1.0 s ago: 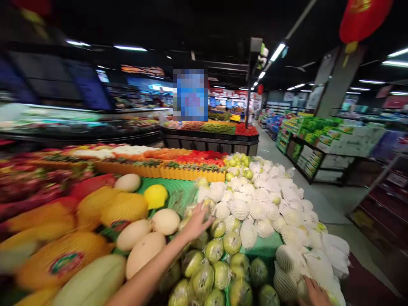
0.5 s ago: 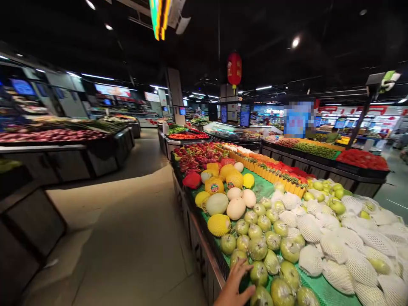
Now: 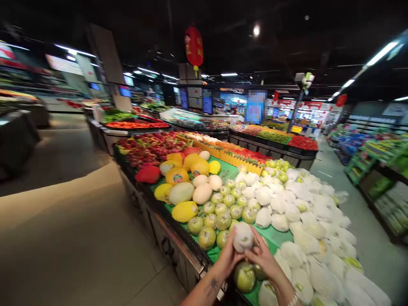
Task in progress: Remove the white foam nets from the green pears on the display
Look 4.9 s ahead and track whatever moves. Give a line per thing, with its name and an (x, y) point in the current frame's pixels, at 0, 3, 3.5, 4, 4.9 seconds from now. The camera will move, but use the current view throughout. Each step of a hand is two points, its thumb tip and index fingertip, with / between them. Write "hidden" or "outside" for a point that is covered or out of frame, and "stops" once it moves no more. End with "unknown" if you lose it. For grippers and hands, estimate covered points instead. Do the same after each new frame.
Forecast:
green pear: hidden outside (266, 300) (268, 297) outside
white foam net: hidden outside (264, 303) (268, 299) outside
right hand: (245, 250)/(246, 228) (268, 266)/(279, 268) outside/(266, 288) (272, 292)/(271, 296) unknown

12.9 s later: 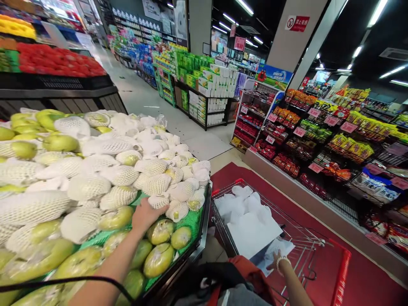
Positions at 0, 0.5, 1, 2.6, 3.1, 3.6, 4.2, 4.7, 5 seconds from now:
green pear: (157, 202) (146, 216) (142, 241) (159, 249) (152, 245) (150, 191) (144, 197) stops
white foam net: (157, 202) (146, 219) (142, 238) (149, 277) (151, 272) (113, 280) (121, 272) (259, 231) (262, 222)
green pear: (177, 211) (177, 211) (177, 211) (177, 211) (177, 211) (177, 211) (177, 211) (158, 211) (155, 210)
white foam net: (177, 211) (177, 211) (177, 211) (177, 211) (177, 211) (177, 211) (177, 211) (159, 210) (154, 210)
left hand: (169, 203)/(149, 199) (156, 220)/(134, 208) (144, 249)/(131, 226) (160, 266)/(144, 232) (147, 259)/(131, 236) (101, 277)/(104, 260) (107, 268)/(114, 256) (164, 214)/(155, 203) (162, 213)/(146, 202)
right hand: (265, 248)/(271, 251) (206, 208)/(199, 203) (133, 259)/(131, 237) (154, 256)/(136, 258) (130, 280)/(144, 231) (129, 208)/(146, 191) (125, 263)/(129, 237) (260, 241)/(264, 223) (256, 229)/(270, 223)

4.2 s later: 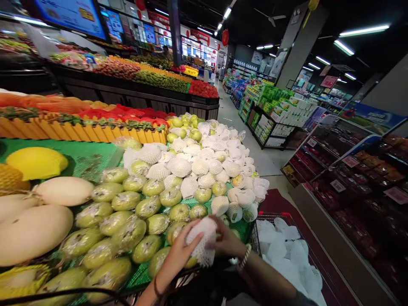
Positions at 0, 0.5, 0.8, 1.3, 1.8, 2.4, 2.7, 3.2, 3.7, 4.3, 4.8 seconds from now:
white foam net: (203, 240) (303, 300) (310, 290) hidden hidden hidden hidden hidden hidden hidden hidden
green pear: (220, 205) (222, 205) (222, 204) (220, 234) (214, 237) (215, 206) (211, 209) stops
white foam net: (220, 205) (223, 205) (224, 204) (222, 234) (208, 253) (161, 248) (135, 252) (221, 287) outside hidden hidden
left hand: (200, 231)/(200, 224) (226, 211)/(222, 198) (227, 210)/(221, 195) (217, 236)/(218, 238) (209, 251)/(208, 249) (143, 265)/(155, 248) (124, 264)/(120, 259) (183, 280)/(186, 271) (207, 259)/(208, 258) (215, 242)/(214, 240) (215, 228)/(213, 224)
right hand: (208, 235)/(212, 216) outside/(312, 294) (299, 294)/(322, 303) (228, 232)/(226, 224) (210, 267)/(212, 224) (211, 214)/(218, 201) (199, 217)/(208, 203) (228, 288)/(232, 279) outside (229, 219)/(226, 215) (236, 214)/(230, 202)

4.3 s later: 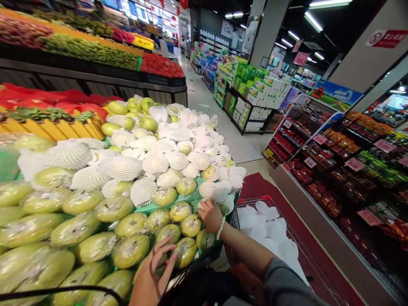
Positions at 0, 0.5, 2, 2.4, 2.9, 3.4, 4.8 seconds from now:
green pear: (205, 207) (202, 206) (207, 215) (209, 220) (213, 216) (214, 217) hidden
white foam net: (205, 207) (203, 206) (214, 220) (249, 230) (278, 238) (286, 267) hidden
green pear: (219, 192) (219, 192) (219, 192) (219, 192) (219, 192) (219, 192) (218, 208)
white foam net: (219, 192) (219, 192) (219, 192) (219, 192) (219, 192) (219, 192) (221, 207)
left hand: (176, 254)/(176, 250) (178, 235)/(177, 229) unknown
right hand: (201, 217)/(198, 213) (208, 211)/(199, 199) (198, 228)/(210, 204) (211, 230)/(206, 213) (277, 241)/(278, 241) (285, 273)/(288, 274) unknown

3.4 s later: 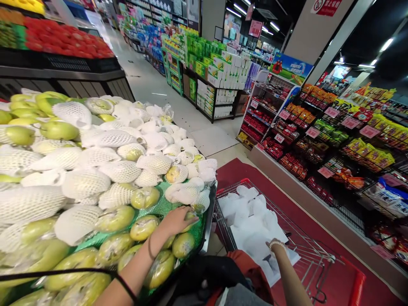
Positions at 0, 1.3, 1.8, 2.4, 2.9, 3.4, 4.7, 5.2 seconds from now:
green pear: (186, 195) (190, 210) (179, 210) (162, 218) (164, 207) (170, 209) stops
white foam net: (186, 195) (193, 207) (190, 213) (232, 192) (246, 197) hidden hidden hidden
white foam net: (202, 201) (202, 201) (202, 201) (202, 201) (202, 201) (196, 202) (131, 215) (116, 234)
left hand: (197, 216)/(191, 216) (196, 209)/(185, 198) (169, 206)/(178, 201) (157, 210)/(165, 201) (172, 213)/(165, 198) (167, 214)/(170, 201) (150, 222)/(151, 220) unknown

